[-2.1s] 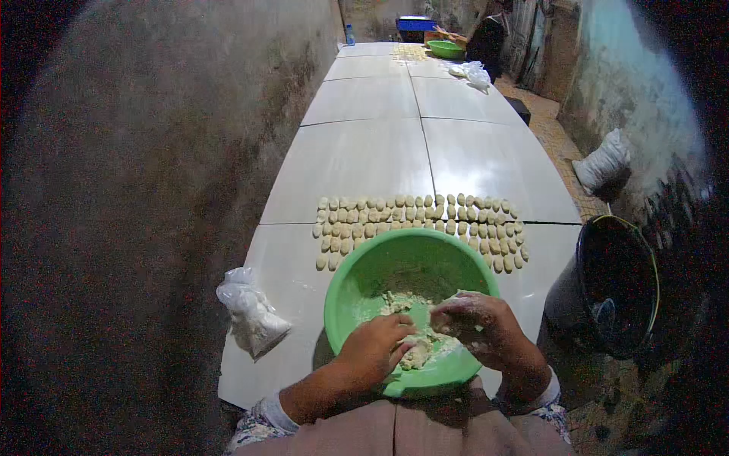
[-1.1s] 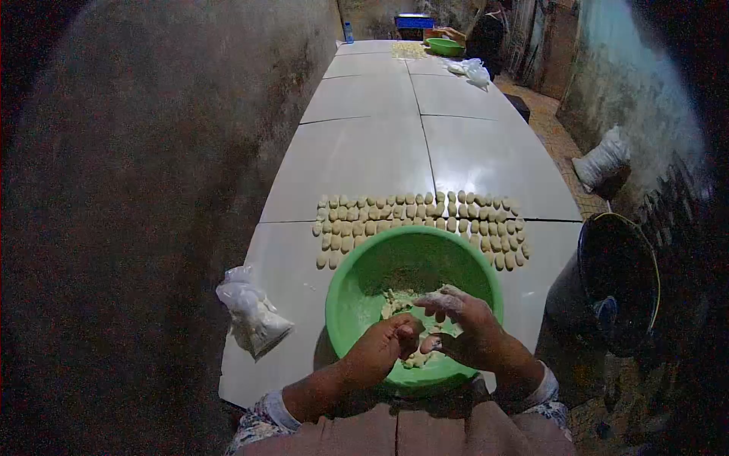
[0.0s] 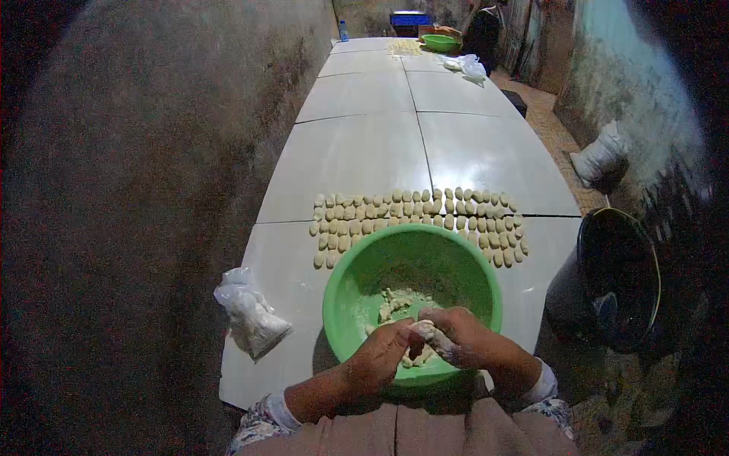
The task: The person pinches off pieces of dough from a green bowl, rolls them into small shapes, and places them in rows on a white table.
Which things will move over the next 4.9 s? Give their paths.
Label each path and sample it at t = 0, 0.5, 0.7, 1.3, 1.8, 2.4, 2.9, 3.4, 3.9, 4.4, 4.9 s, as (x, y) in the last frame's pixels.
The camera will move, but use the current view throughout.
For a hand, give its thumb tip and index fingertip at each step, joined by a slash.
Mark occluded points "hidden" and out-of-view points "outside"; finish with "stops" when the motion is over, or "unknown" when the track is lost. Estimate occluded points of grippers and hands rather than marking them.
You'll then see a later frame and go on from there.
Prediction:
small oval dough piece: (419, 328) (417, 327) (414, 330) (307, 254) (311, 239) stops
small oval dough piece: hidden hidden hidden hidden hidden hidden hidden (421, 337) (407, 325) (392, 337) hidden
left hand: (417, 326)/(417, 347) (412, 324)/(418, 342) (412, 326)/(414, 340) (308, 252)/(301, 247) (312, 230)/(306, 226) (313, 238)/(307, 233) (402, 317)/(402, 299) (418, 344)/(419, 332) (403, 333)/(405, 306) (386, 340)/(393, 330) (414, 341)/(404, 314)
right hand: (418, 327)/(424, 332) (420, 314)/(415, 332) (417, 324)/(419, 332) (437, 310)/(443, 267) (446, 320)/(445, 284) (444, 319)/(444, 283) (444, 321)/(448, 287) (442, 335)/(441, 306) (430, 327)/(421, 312) (460, 302)/(454, 285) (432, 329)/(425, 318)

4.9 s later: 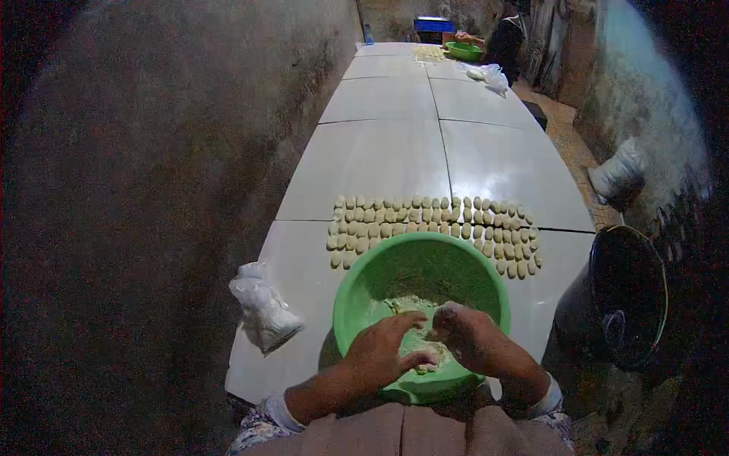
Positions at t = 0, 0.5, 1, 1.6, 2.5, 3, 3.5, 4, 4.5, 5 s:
small oval dough piece: hidden hidden hidden (407, 326) (414, 329) (402, 332) (418, 329) (417, 323) (413, 341) (420, 336)
left hand: (426, 344)/(419, 317) (432, 349)/(423, 346) (414, 351)/(428, 329) (395, 311)/(439, 325) (419, 322)/(422, 337) (401, 328)/(409, 325) (419, 326)/(430, 332) (419, 332)/(432, 309) (427, 340)/(433, 347) (427, 335)/(440, 338)
right hand: (444, 334)/(438, 323) (444, 340)/(442, 334) (450, 319)/(447, 312) (419, 344)/(409, 314) (446, 332)/(427, 297) (425, 341)/(415, 317) (429, 328)/(428, 314) (435, 327)/(429, 315) (434, 337)/(419, 319) (428, 345)/(424, 321)

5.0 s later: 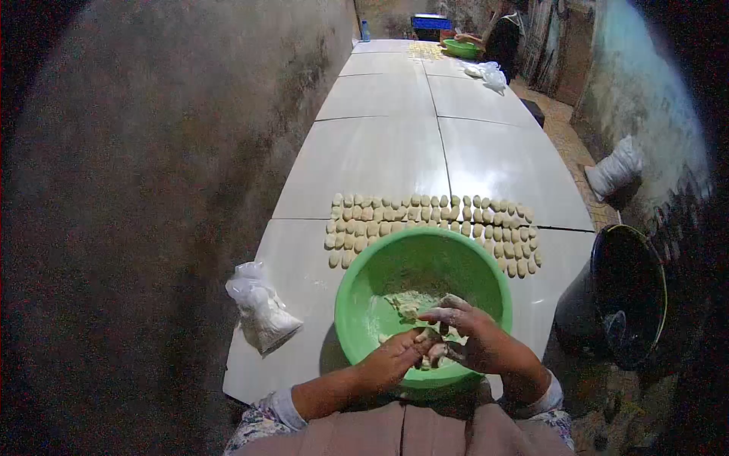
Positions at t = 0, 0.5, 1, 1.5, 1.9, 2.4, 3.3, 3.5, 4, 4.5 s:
small oval dough piece: (421, 337) (412, 325) (402, 340) (406, 319) (410, 337) (393, 331) (439, 319) (453, 310) (433, 296) (428, 304)
left hand: (429, 337)/(441, 339) (411, 314)/(437, 319) (384, 293)/(433, 299) (405, 299)/(425, 313) (399, 304)/(408, 329) (389, 304)/(395, 317) (405, 283)/(439, 251) (407, 267)/(445, 246) (397, 248)/(423, 236) (376, 254)/(430, 245)
right hand: (431, 347)/(426, 323) (429, 343)/(431, 325) (418, 352)/(409, 338) (438, 346)/(420, 329) (448, 351)/(439, 339) (445, 378)/(439, 366) (452, 307)/(429, 251) (442, 297)/(445, 241) (450, 275)/(421, 219) (449, 242)/(432, 231)

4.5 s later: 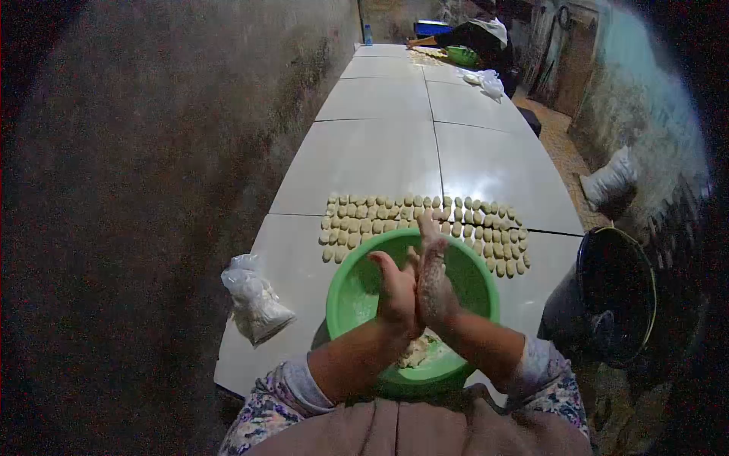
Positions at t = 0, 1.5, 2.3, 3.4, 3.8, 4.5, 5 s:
small oval dough piece: (417, 294) (420, 314) (411, 316) (418, 311) (418, 313) (426, 324) (421, 313)
left hand: (368, 244)/(420, 240) (419, 309)/(427, 308) (411, 304)/(419, 318) (419, 314)/(425, 324) (418, 314)/(421, 328) (420, 320)/(430, 334) (425, 318)/(424, 326)
right hand: (438, 235)/(422, 226) (430, 313)/(427, 301) (420, 320)/(408, 276) (422, 306)/(428, 305) (421, 303)/(426, 308) (433, 305)/(426, 317) (426, 304)/(423, 310)

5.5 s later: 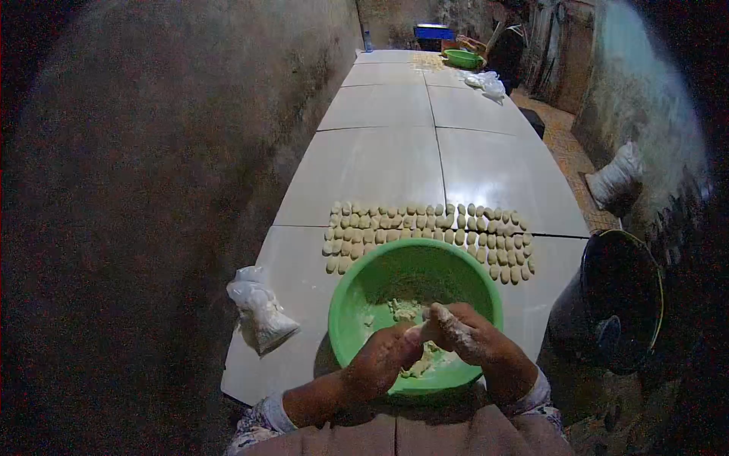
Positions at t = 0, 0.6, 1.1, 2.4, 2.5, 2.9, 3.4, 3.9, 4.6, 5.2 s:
small oval dough piece: (420, 332) (416, 337) (413, 327) (322, 262) stops
small dough lump: hidden hidden hidden (401, 310) (403, 310) (411, 313) (418, 320) (417, 325) (416, 336) (391, 319)
left hand: (414, 325)/(421, 344) (413, 333)/(428, 338) (413, 326)/(416, 317) (371, 265)/(366, 253) (399, 312)/(404, 294) (399, 318)/(403, 309) (424, 337)/(438, 315) (427, 326)/(439, 318) (422, 334)/(428, 347) (389, 312)/(395, 325)
right hand: (432, 311)/(422, 329) (418, 352)/(416, 334) (423, 326)/(422, 309) (466, 318)/(470, 286) (467, 318)/(471, 286) (468, 325)/(471, 292) (443, 339)/(430, 314) (436, 327)/(427, 309) (437, 338)/(424, 322) (465, 291)/(467, 284)

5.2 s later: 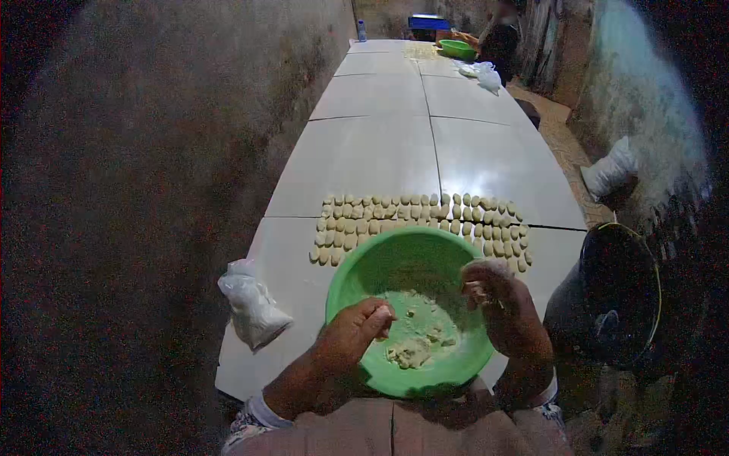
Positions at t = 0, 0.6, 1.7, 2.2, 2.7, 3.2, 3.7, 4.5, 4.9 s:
small dough lump: (387, 316) (401, 315) (395, 343) (394, 319) (397, 322) (400, 322) (385, 320) (406, 331) (391, 329)
left hand: (385, 307)/(391, 320) (403, 320)/(414, 315) (413, 345)/(405, 338) (397, 306)/(414, 307) (402, 313)/(421, 310) (410, 329)/(424, 322) (387, 318)/(402, 310) (410, 331)/(425, 316) (400, 318)/(419, 316)
right hand: (464, 285)/(466, 277) (440, 305)/(434, 287) (446, 295)/(447, 273) (416, 323)/(404, 305) (407, 323)/(399, 311) (412, 339)/(396, 311) (397, 345)/(384, 305) (410, 331)/(411, 322) (417, 340)/(410, 286)

